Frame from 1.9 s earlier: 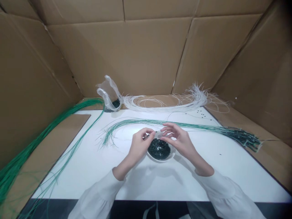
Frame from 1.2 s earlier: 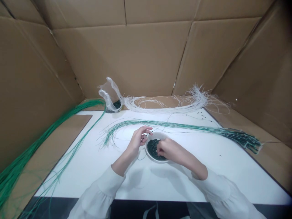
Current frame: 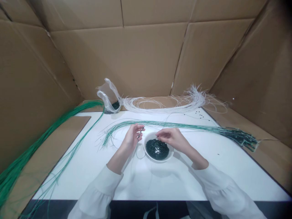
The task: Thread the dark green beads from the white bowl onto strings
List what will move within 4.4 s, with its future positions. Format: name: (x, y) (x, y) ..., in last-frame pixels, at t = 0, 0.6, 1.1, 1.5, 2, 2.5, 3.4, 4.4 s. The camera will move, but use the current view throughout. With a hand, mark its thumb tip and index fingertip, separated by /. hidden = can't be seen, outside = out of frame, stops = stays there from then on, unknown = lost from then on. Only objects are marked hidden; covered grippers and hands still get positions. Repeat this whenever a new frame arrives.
thin white string with beads: (139, 134) (146, 134) (151, 133) stops
left hand: (138, 123)/(144, 127) (148, 130)/(148, 131) (152, 133)/(153, 135) (154, 134)/(155, 136) (154, 134)/(155, 136) (152, 135)/(154, 137) (154, 137)/(157, 138) (153, 136)/(153, 132)
right hand: (159, 138)/(156, 138) (159, 134)/(158, 133) (162, 132)/(161, 129) (163, 133)/(162, 130) (163, 133)/(161, 130) (161, 135)/(160, 132) stops

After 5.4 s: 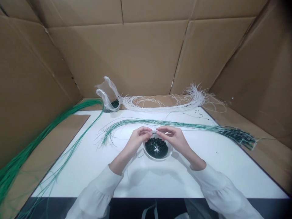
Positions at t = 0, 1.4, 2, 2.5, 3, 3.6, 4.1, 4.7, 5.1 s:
thin white string with beads: (152, 133) (153, 133) (155, 135) (153, 136) (153, 133) (152, 134) (156, 130) (154, 133) (143, 128)
left hand: (153, 134)/(152, 131) (151, 137)/(151, 129) (155, 136)/(155, 134) (152, 137)/(154, 138) (151, 136)/(152, 138) (150, 134)/(153, 137) (151, 133)/(154, 130) (153, 134)/(155, 135) (145, 127)/(145, 128)
right hand: (158, 134)/(157, 131) (162, 129)/(161, 131) (157, 133)/(156, 135) (157, 135)/(156, 137) (160, 132)/(160, 136) (159, 132)/(159, 134) (165, 130)/(164, 131) (161, 132)/(159, 134) (156, 145)/(152, 140)

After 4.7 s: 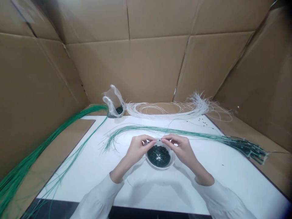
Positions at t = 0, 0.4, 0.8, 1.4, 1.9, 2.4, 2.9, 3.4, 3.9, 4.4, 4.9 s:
thin white string with beads: (156, 140) (145, 134) (143, 134) (147, 135) (147, 134) (152, 137) (149, 132) (155, 138) stops
left hand: (155, 141)/(157, 142) (147, 134)/(147, 135) (144, 132)/(146, 134) (148, 134)/(149, 137) (149, 135)/(150, 137) (152, 136)/(154, 137) (152, 132)/(152, 134) (154, 138)/(154, 140) (155, 140)/(156, 142) stops
right hand: (163, 140)/(161, 142) (158, 153)/(154, 148) (161, 156)/(161, 161) (161, 156)/(159, 159) (162, 154)/(158, 157) (159, 152)/(156, 155) (160, 146)/(159, 149) (168, 137)/(168, 134) stops

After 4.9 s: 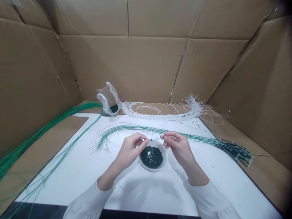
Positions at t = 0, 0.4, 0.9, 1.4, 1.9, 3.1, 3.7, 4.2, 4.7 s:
thin white string with beads: (149, 140) (148, 140) (149, 140) (150, 142) (151, 142) (141, 138) (141, 127) (151, 138) (152, 138)
dark green bead: (161, 137) (161, 137) (161, 137) (154, 141) (154, 142) hidden hidden hidden hidden
left hand: (148, 142)/(149, 144) (148, 140)/(149, 143) (148, 141)/(149, 143) (150, 142)/(151, 145) (150, 143)/(152, 146) (146, 136)/(145, 137) (145, 126)/(144, 128) (151, 137)/(151, 139) (153, 139)/(153, 142)
right hand: (163, 138)/(164, 136) (163, 138)/(164, 136) (163, 138)/(164, 136) (159, 140)/(160, 133) (158, 142)/(159, 137) (157, 154)/(155, 154) (156, 152)/(154, 158) (159, 142)/(158, 140) (162, 141)/(162, 138)

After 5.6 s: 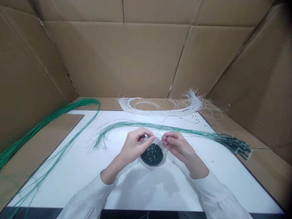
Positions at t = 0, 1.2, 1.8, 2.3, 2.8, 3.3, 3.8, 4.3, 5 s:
thin white string with beads: (153, 137) (156, 139) (156, 139) (156, 139) (155, 140) (155, 141) (152, 136) (147, 132) (137, 133)
dark green bead: (162, 139) (159, 140) (159, 140) (159, 139) (158, 140) (155, 138) (153, 136) hidden hidden
left hand: (154, 137)/(154, 140) (156, 140)/(157, 142) (154, 140)/(156, 141) (155, 140)/(156, 142) (154, 141)/(156, 143) (154, 141)/(156, 142) (147, 137)/(155, 134) (147, 134)/(150, 130) (135, 124)/(143, 127)
right hand: (167, 140)/(165, 136) (160, 142)/(159, 138) (159, 143)/(159, 139) (159, 142)/(159, 139) (159, 142)/(158, 139) (157, 141)/(156, 140) (157, 139)/(157, 138) (156, 144)/(157, 136) (153, 151)/(149, 155)

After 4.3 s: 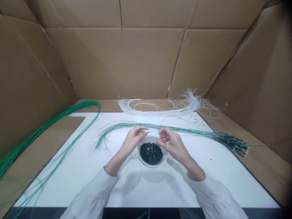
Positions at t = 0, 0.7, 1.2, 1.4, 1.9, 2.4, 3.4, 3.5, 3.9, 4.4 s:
thin white string with beads: (146, 133) (137, 133) (145, 130) (148, 132) (148, 136) (149, 138) stops
left hand: (147, 134)/(149, 130) (135, 125)/(142, 128) (147, 130)/(147, 131) (149, 133)/(149, 133) (148, 138)/(149, 139) (149, 139)/(150, 140) stops
right hand: (155, 143)/(156, 136) (153, 151)/(149, 154) (160, 138)/(160, 135) (161, 136)/(160, 133) (162, 136)/(161, 133) (162, 137)/(162, 134) (161, 137)/(161, 134) (161, 137)/(160, 134) stops

